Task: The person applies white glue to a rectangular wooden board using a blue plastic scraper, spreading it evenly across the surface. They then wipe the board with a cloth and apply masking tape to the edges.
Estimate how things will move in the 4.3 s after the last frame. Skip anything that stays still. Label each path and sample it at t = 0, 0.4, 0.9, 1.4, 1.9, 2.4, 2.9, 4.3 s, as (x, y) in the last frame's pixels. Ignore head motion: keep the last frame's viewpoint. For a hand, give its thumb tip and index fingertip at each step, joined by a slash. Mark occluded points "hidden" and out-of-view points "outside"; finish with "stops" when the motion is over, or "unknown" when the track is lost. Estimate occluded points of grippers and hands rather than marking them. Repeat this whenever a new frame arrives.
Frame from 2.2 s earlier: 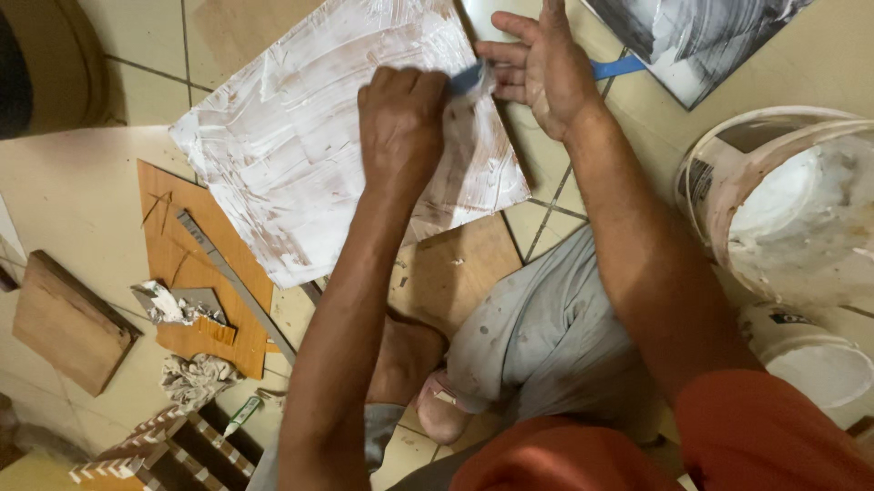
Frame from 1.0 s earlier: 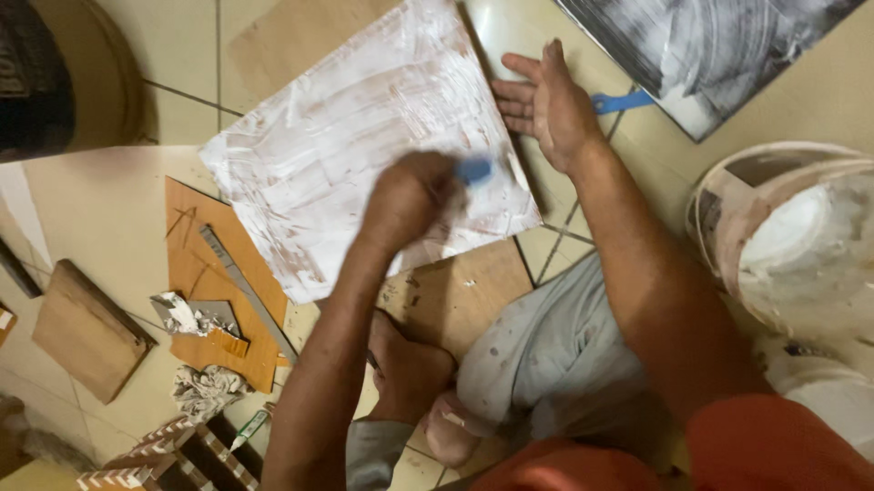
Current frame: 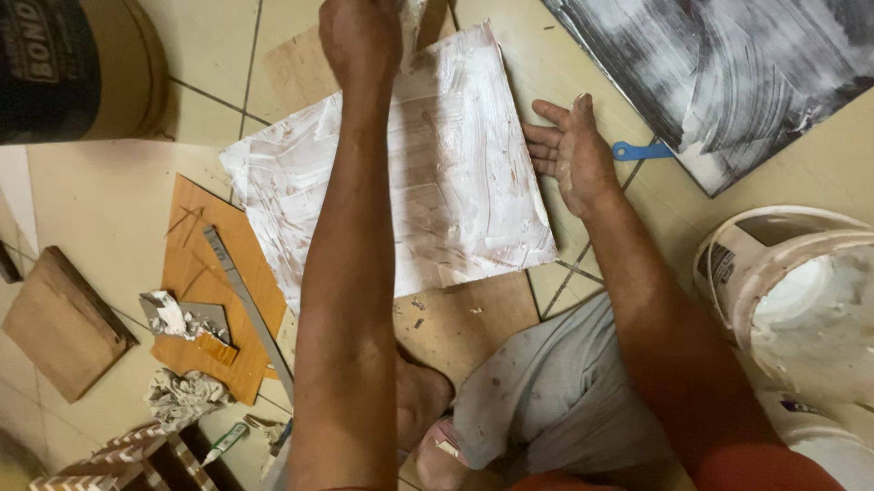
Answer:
blue plastic glue scraper: (411, 19) (490, 41) (472, 59) (463, 1) (348, 4) (259, 120) (316, 148) (841, 280)
left hand: outside (471, 52)/(464, 48) (456, 79)/(451, 61) outside outside (247, 110)/(240, 115) (301, 156)/(302, 152) (780, 259)/(779, 260)
right hand: (589, 96)/(534, 105) (589, 97)/(536, 105) (584, 101)/(533, 107) (581, 102)/(532, 110) (583, 101)/(534, 109) (591, 93)/(547, 99) (591, 90)/(548, 97) outside

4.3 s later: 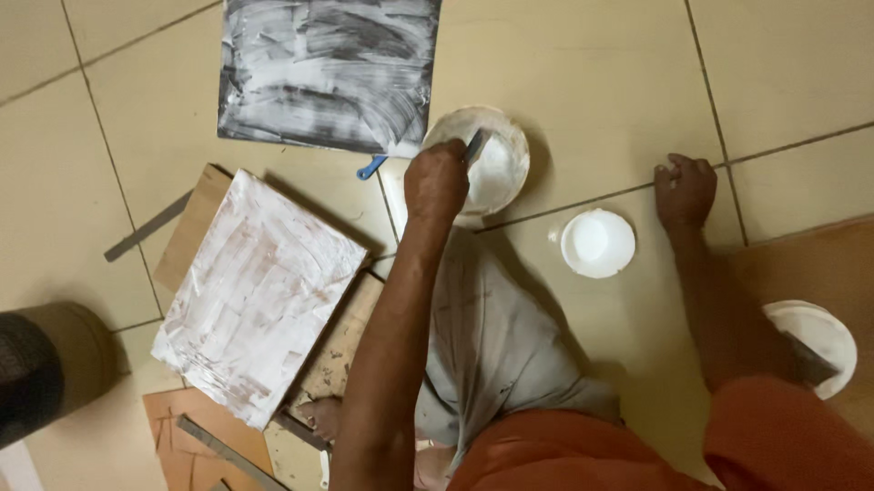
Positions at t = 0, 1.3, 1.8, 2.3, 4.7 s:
blue plastic glue scraper: (475, 146) (458, 156) stops
wood-grain laminate sheet: (329, 71) (329, 71) (329, 71) (329, 71) (150, 51)
left hand: (458, 160)/(461, 161) (384, 215)/(376, 206) (391, 362)/(386, 364) (414, 353)/(407, 348) (202, 379)/(188, 373)

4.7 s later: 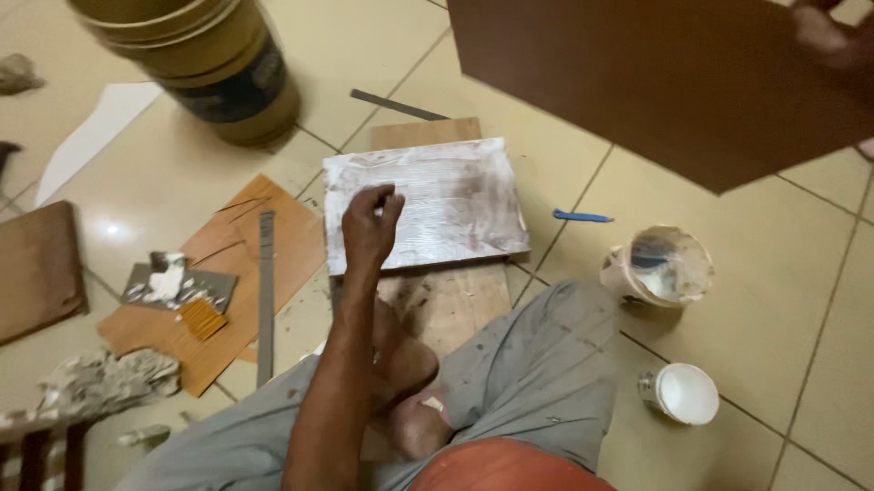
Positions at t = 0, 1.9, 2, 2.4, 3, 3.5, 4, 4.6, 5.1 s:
wood-grain laminate sheet: (662, 61) hidden hidden (429, 183) (431, 208) (428, 213) (429, 214) (424, 205) (427, 207)
right hand: (767, 56)/(772, 53) (528, 227)/(521, 214) (549, 218)/(547, 207) (546, 202)/(555, 187) (528, 211)/(530, 199) (524, 213)/(529, 200) (523, 217)/(531, 204) (541, 224)/(543, 215) (523, 249)/(524, 238)

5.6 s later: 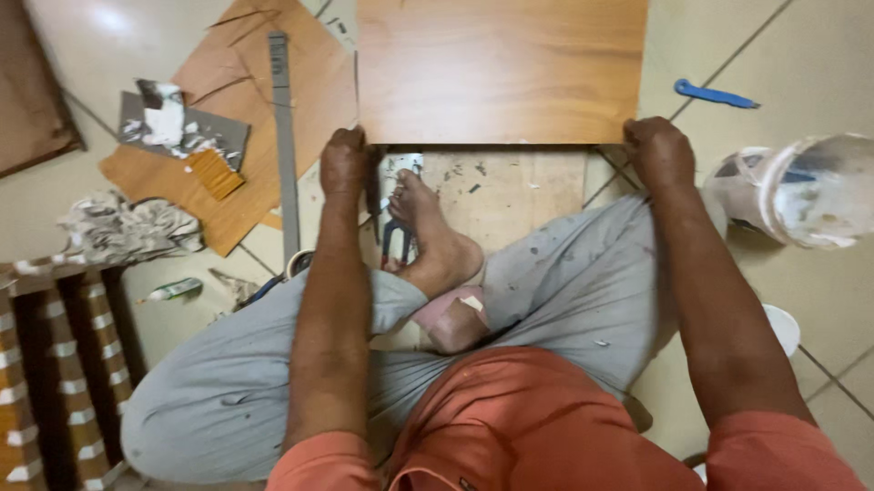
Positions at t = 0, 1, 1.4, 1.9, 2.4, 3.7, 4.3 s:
left hand: (379, 142)/(365, 132) (453, 71)/(417, 31) (445, 28)/outside (448, 11)/outside outside (368, 43)/(359, 45) (356, 42)/(349, 43)
right hand: (621, 127)/(624, 121) (569, 81)/(613, 31) (563, 78)/(616, 28) (568, 52)/(614, 6) outside (633, 16)/(648, 16) (634, 9)/(639, 23)

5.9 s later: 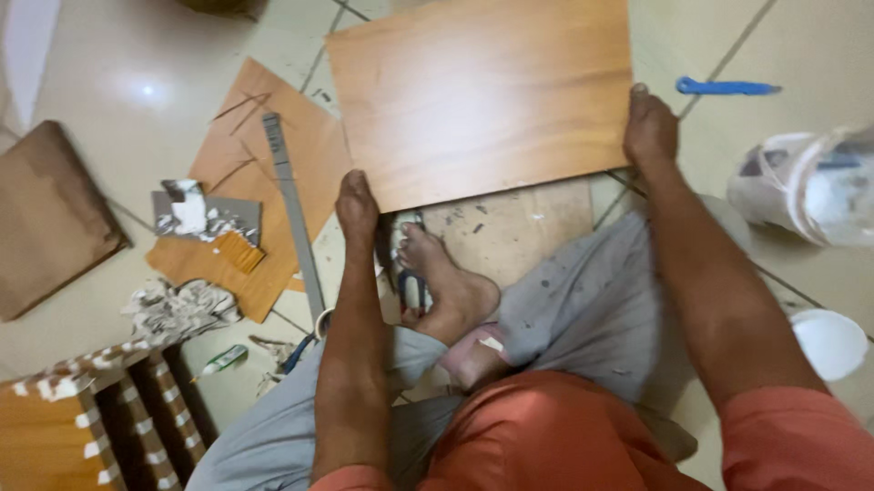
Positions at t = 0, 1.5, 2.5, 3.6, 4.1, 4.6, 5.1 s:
wood-grain laminate sheet: (492, 98) (445, 128) (487, 94) stops
crumpled off-white cloth rag: (182, 308) hidden (173, 314) (465, 326) (476, 254) (548, 182) (431, 231)
left hand: (355, 167)/(355, 166) (178, 375)/(182, 377) (241, 272)/(221, 275) (457, 335)/(436, 282) (483, 237)/(460, 195) (544, 197)/(544, 189) (414, 214)/(415, 206)
right hand: (636, 77)/(635, 102) (573, 168)/(579, 147) (693, 189)/(692, 175) (464, 301)/(452, 285) (562, 149)/(570, 127) (547, 124)/(561, 89) (548, 124)/(559, 88)

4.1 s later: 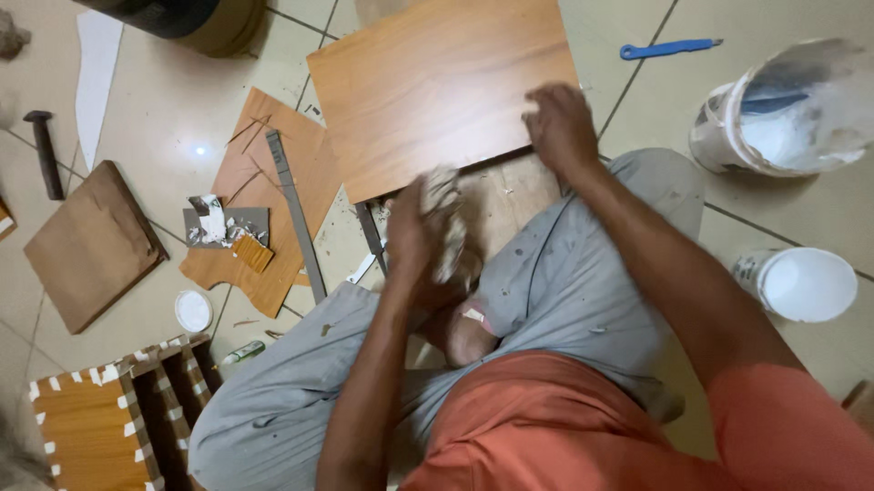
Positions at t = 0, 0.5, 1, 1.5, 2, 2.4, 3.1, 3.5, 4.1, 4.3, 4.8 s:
crumpled off-white cloth rag: (445, 225) (510, 158) (414, 217) (484, 203) (310, 193) (400, 155) (374, 90) (525, 51) (521, 55) (555, 84) (537, 151)
left hand: (454, 212)/(429, 175) (513, 173)/(512, 166) (398, 203)/(398, 196) (455, 184)/(459, 171) (303, 186)/(293, 182) (370, 152)/(358, 126) (352, 67)/(350, 65) (546, 20)/(543, 1) (510, 33)/(524, 8) (540, 62)/(546, 36) (529, 145)/(546, 114)
right hand: (524, 127)/(528, 106) (510, 108)/(517, 74) (513, 109)/(516, 74) (522, 113)/(527, 83) (522, 110)/(528, 82) (522, 115)/(527, 86) (517, 122)/(522, 86) (513, 124)/(520, 102) (534, 94)/(538, 90) (615, 46)/(609, 42) (635, 21)/(628, 16)

